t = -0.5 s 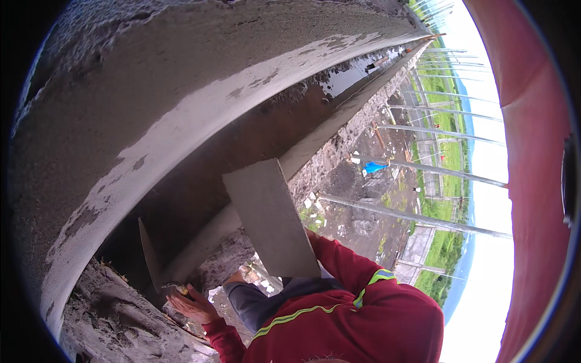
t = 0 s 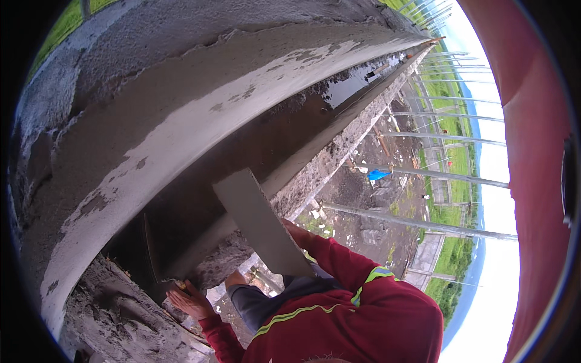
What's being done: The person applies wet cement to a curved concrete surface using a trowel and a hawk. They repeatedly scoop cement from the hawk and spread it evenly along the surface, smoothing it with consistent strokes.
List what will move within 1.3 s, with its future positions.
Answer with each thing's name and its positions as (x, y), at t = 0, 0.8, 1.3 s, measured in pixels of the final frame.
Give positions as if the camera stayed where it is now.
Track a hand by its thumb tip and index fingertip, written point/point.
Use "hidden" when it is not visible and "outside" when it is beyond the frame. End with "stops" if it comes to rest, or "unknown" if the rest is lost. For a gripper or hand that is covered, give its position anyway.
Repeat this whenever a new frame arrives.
metal pointed trowel: (153, 256) (141, 333) (139, 330)
rectangular cement-coated hawk (plastering float): (260, 224) (278, 208) (288, 192)
left hand: (185, 282)/(173, 284) (161, 343)/(171, 344) (156, 343)/(163, 334)
right hand: (269, 226)/(259, 232) (284, 200)/(284, 209) (295, 186)/(289, 193)

